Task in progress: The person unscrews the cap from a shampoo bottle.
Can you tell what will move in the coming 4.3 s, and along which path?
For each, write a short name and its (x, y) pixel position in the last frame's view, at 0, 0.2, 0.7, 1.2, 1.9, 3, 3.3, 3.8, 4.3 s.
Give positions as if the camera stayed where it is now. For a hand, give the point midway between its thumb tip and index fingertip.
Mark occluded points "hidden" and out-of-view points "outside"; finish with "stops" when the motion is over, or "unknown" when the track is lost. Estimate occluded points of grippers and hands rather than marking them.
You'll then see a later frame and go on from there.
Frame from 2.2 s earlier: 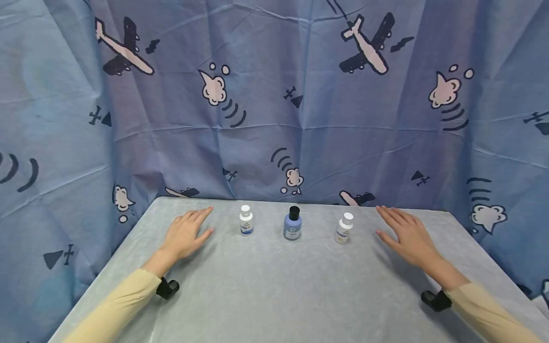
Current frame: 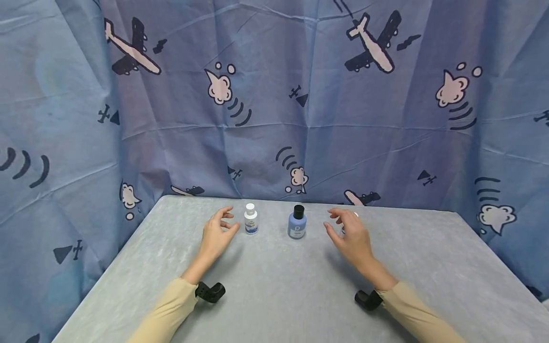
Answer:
left hand: (246, 214) (247, 212) (254, 214) (257, 215) (260, 216) stops
right hand: (336, 217) (328, 217) (310, 217) (297, 217) (284, 216) (275, 211) (274, 210) (271, 211) (268, 212)

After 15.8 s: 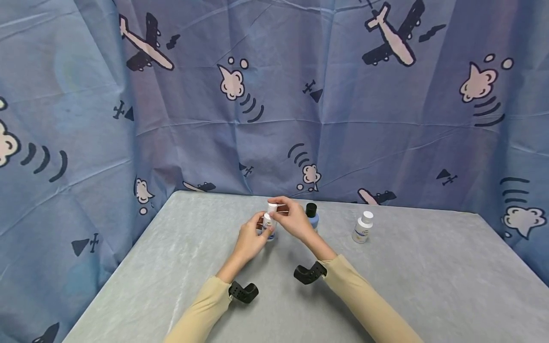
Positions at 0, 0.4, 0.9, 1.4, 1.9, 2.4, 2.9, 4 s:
small white bottle with blue label: (269, 225) (268, 224) (266, 222) (265, 224) (264, 221) (263, 223) (260, 222) (260, 218)
left hand: (280, 220) (280, 222) (278, 222) (278, 221) (277, 221) (275, 221) (273, 220) (270, 214)

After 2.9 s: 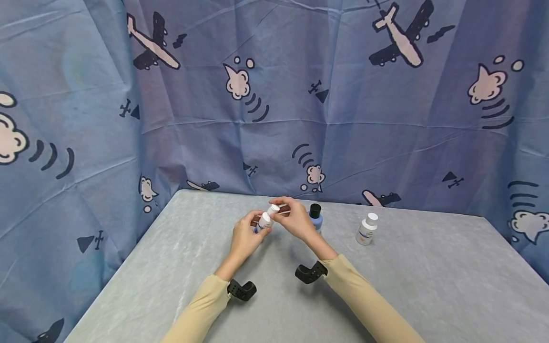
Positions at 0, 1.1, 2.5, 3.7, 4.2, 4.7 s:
white screw cap: (274, 209) (276, 208) (274, 216) (271, 223) stops
left hand: (277, 220) (274, 215) (269, 214) (267, 213) (266, 214) (268, 217)
right hand: (279, 209) (280, 208) (281, 217) (281, 223) stops

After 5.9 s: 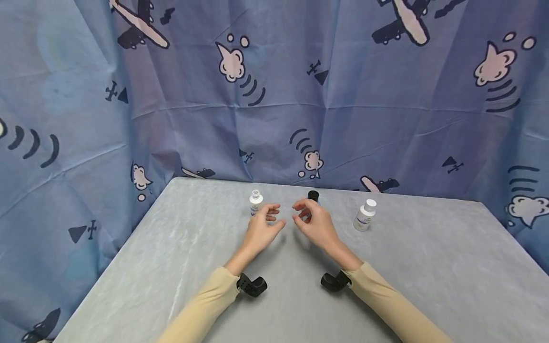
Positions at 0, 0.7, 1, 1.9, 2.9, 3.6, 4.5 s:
left hand: (291, 212) (306, 213) (309, 211) (317, 206) (322, 207) stops
right hand: (302, 211) (321, 208) (327, 205) (332, 200) (332, 198) (327, 198) (323, 197)

